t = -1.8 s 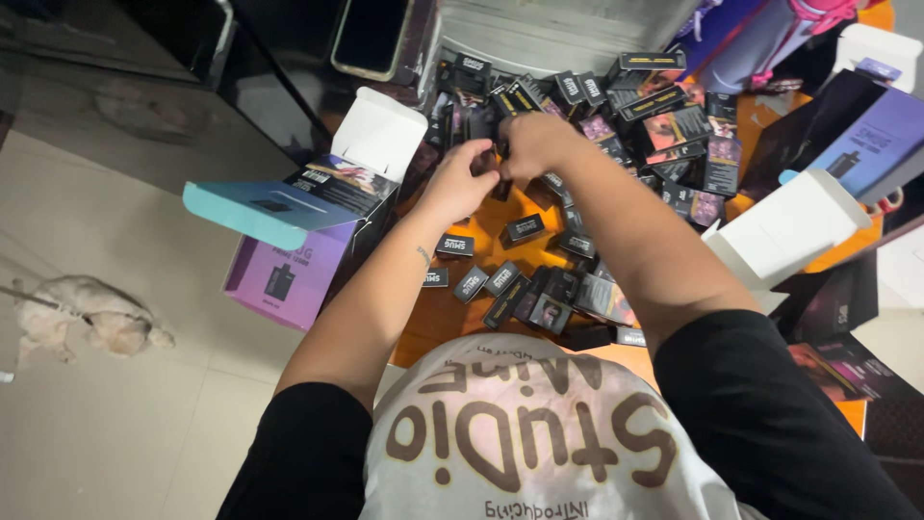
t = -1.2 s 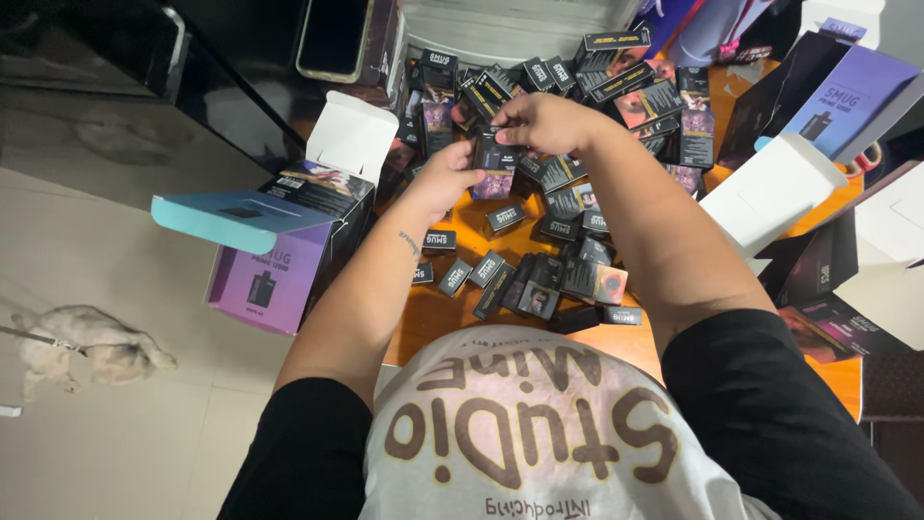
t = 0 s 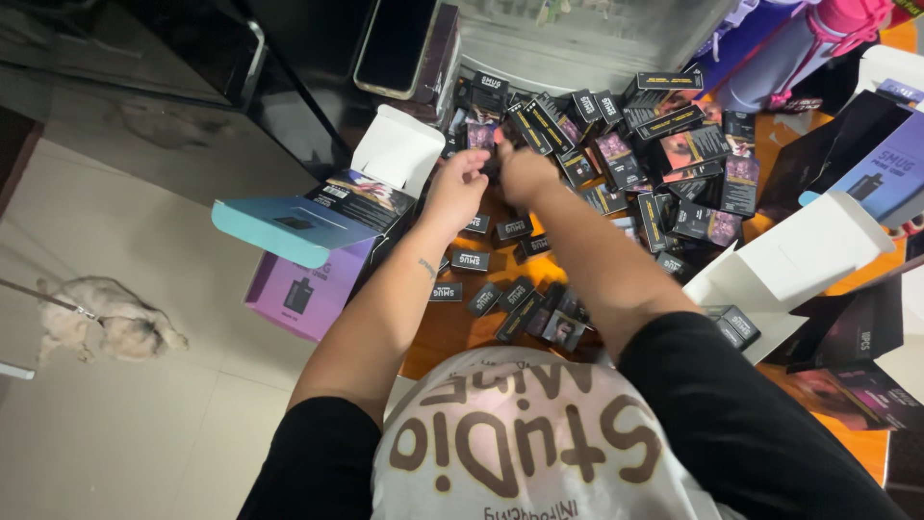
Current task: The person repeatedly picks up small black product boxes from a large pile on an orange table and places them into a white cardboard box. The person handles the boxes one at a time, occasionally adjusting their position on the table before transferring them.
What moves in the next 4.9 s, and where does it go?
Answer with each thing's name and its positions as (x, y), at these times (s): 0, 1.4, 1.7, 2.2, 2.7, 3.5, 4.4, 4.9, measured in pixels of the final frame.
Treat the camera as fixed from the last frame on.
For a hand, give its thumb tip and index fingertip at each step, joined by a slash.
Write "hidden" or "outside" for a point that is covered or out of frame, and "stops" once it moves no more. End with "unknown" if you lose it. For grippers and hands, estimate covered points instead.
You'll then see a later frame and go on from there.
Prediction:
small black box with purple picture: hidden hidden hidden (512, 144) (524, 149) (491, 180) (525, 198) (525, 198)
small black box with red and white picture: hidden hidden hidden hidden hidden hidden (572, 139) (595, 122)
left hand: (486, 178)/(487, 152) (460, 155)/(433, 122) (454, 151)/(433, 120) (488, 152)/(487, 106) (512, 149)/(522, 130) (446, 103)/(449, 71) (499, 103)/(509, 91) (549, 126)/(591, 78)
right hand: (502, 190)/(510, 152) (521, 183)/(499, 163) (481, 188)/(460, 164) (513, 146)/(495, 150) (546, 128)/(530, 117) (513, 180)/(493, 165) (568, 144)/(564, 128) (615, 134)/(599, 117)

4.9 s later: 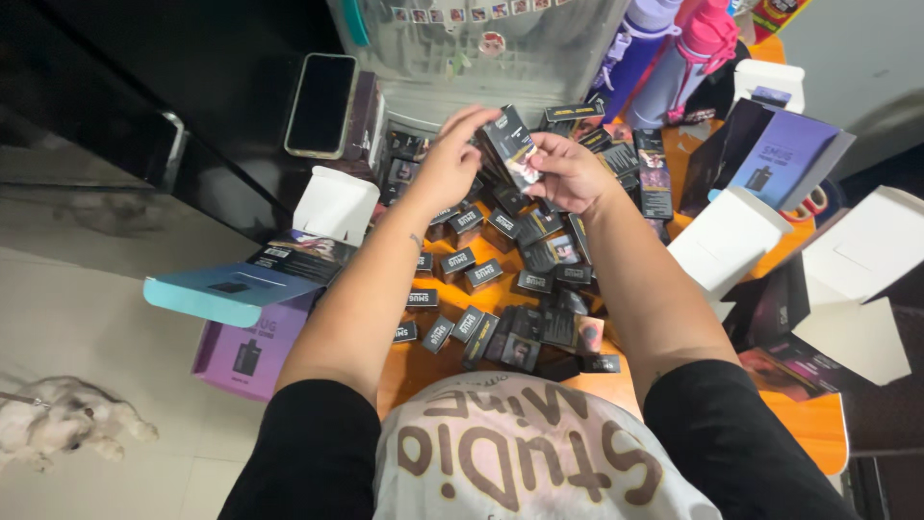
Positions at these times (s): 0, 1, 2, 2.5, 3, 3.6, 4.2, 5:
small black box with red and white picture: (513, 149) (563, 203) (526, 251) hidden hidden hidden hidden hidden
small black box with orange-red picture: hidden hidden hidden hidden hidden (452, 140) (518, 160) (523, 278)
left hand: (471, 157)/(497, 111) (547, 206)/(557, 171) (412, 166)/(411, 148) (378, 137)/(371, 115) (384, 119)/(377, 97) (438, 137)/(404, 114) (499, 166)/(499, 126) (501, 287)/(519, 259)
right hand: (533, 157)/(518, 144) (569, 214)/(568, 188) (521, 254)/(528, 241) (394, 200)/(387, 198) (367, 207)/(358, 193) (459, 179)/(473, 134) (537, 182)/(545, 168) (540, 293)/(532, 263)

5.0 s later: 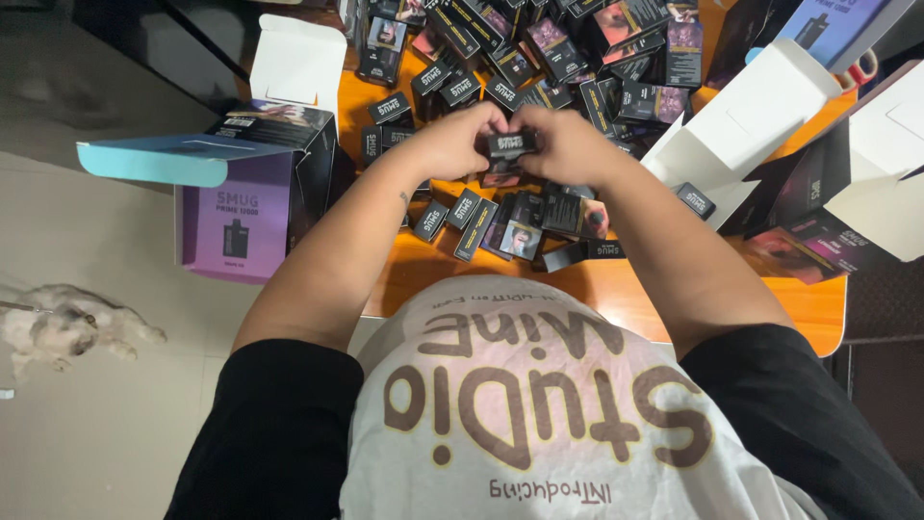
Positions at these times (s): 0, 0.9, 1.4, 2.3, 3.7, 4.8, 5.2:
small black box with eye picture: (576, 215) (576, 215) (518, 180) (512, 185) hidden hidden hidden
small black box with face picture: hidden hidden hidden hidden (528, 220) (622, 227) (626, 223)
small black box with pink-red picture: hidden hidden hidden hidden hidden (573, 227) (563, 198)
left hand: (482, 165)/(501, 132) (481, 154)/(487, 133) (496, 143)/(510, 152) (478, 137)/(483, 122) (466, 245)/(496, 200) (581, 220)/(580, 204) (567, 164)/(571, 159)
right hand: (524, 166)/(515, 132) (487, 252)/(473, 240) (524, 174)/(529, 169) (521, 190)/(516, 172) (557, 232)/(551, 185) (639, 219)/(634, 197) (657, 198)/(642, 188)

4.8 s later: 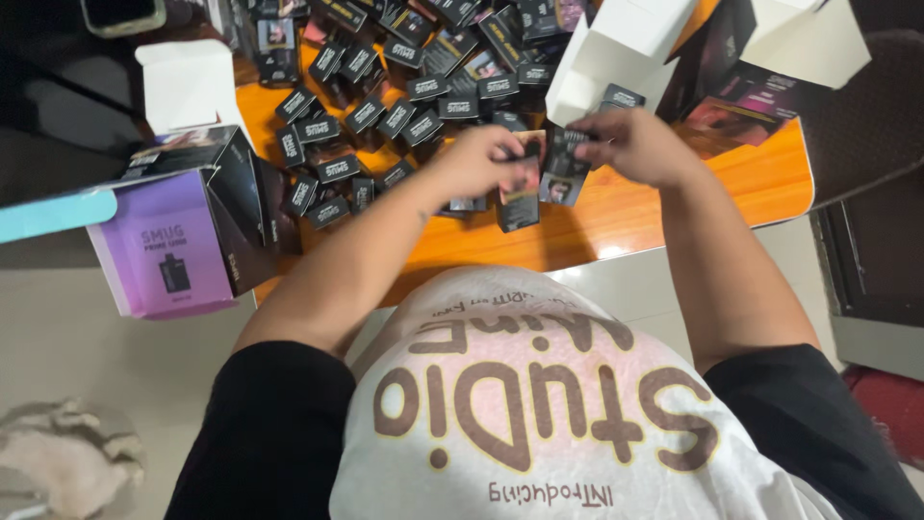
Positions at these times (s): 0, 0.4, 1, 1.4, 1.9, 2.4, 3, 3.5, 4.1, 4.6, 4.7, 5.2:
small black box with face picture: (564, 166) (566, 161) (547, 191) stops
small black box with pink-red picture: (520, 181) (498, 153) (497, 135) (519, 100) (518, 114) (539, 97) (611, 178) (597, 186) stops
small black box with eye picture: hidden hidden hidden hidden hidden hidden (525, 148) (538, 137) (517, 122) (684, 132) (695, 163) (641, 176)
small black box with eye picture: hidden hidden hidden hidden hidden hidden hidden (523, 157) (523, 157) (523, 157) (524, 153) (530, 138)
left hand: (525, 171)/(522, 156) (493, 117)/(496, 112) (487, 114)/(493, 82) (513, 86)/(515, 90) (497, 76)/(501, 86) (525, 134)/(520, 138) (499, 185)/(515, 124) (531, 124)/(511, 118) (541, 77)/(523, 101) (516, 152)/(515, 114) (511, 171)/(514, 118) (499, 192)/(527, 124)
right hand: (580, 154)/(570, 133) (591, 128)/(575, 121) (557, 196)/(544, 165) (516, 145)/(512, 103) (549, 102)/(532, 88) (576, 82)/(575, 56) (623, 191)/(619, 158) (602, 172)/(610, 143) (557, 126)/(543, 114) (688, 163)/(693, 119) (696, 184)/(703, 143) (635, 196)/(647, 171)

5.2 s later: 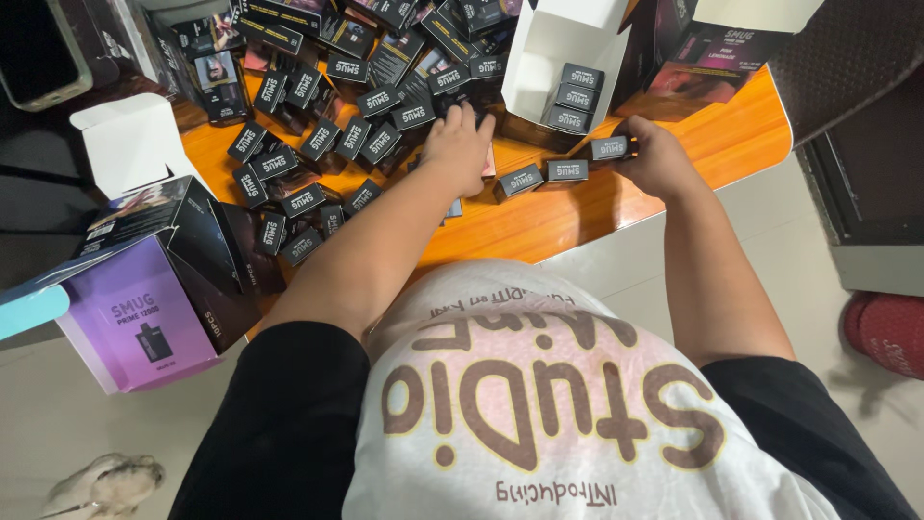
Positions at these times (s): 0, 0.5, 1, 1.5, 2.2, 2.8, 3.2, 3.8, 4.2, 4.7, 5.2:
small black box with eye picture: (478, 138) (483, 121) (521, 95) (688, 121) (644, 115) (643, 120) stops
small black box with face picture: (432, 200) (432, 200) (432, 200) (432, 200) (448, 188) (495, 96) (503, 138) (500, 159) hidden hidden hidden
small black box with purple picture: hidden hidden hidden hidden hidden (424, 198) (424, 198) (439, 200) (426, 198) (412, 167) (401, 165)
left hand: (471, 188)/(487, 114) (472, 166)/(496, 62) (502, 148)/(499, 51) (463, 167)/(461, 140) (447, 218)/(454, 128) (436, 149)/(434, 97) (409, 156)/(414, 150) (445, 209)/(445, 166) (423, 203)/(429, 169) (403, 157)/(404, 131) (391, 148)/(391, 125)
right hand: (610, 167)/(619, 140) (583, 110)/(590, 102) (553, 81)/(551, 41) (704, 136)/(720, 100) (642, 133)/(646, 102) (521, 115)/(506, 69) (537, 140)/(522, 130) (511, 146)/(497, 129) (489, 132)/(477, 114) (476, 166)/(476, 132) (474, 198)/(454, 124)

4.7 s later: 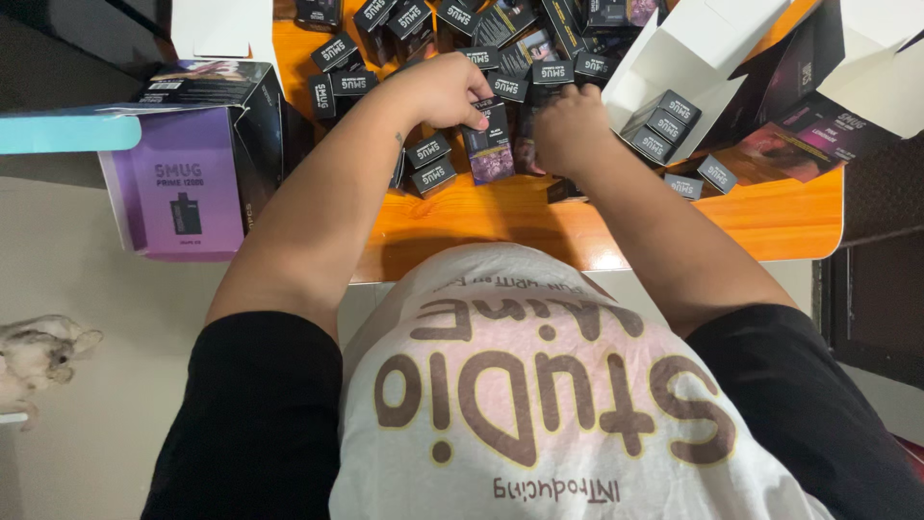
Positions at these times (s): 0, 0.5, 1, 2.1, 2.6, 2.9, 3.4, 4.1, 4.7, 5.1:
small black box with dark red picture: (528, 142) (529, 144) (530, 146) (554, 103) (546, 131) (528, 145) stops
left hand: (481, 128)/(488, 103) (471, 115)/(478, 92) (480, 139)/(487, 106) (487, 158)/(488, 130) (488, 162)/(492, 131) (485, 166)/(495, 135) (489, 159)/(488, 126) outside outside outside
right hand: (542, 163)/(554, 130) (527, 193)/(533, 114) (538, 182)/(546, 103) (580, 100)/(576, 71) (568, 128)/(555, 98) (549, 147)/(529, 107) (555, 135)/(529, 99) outside outside outside

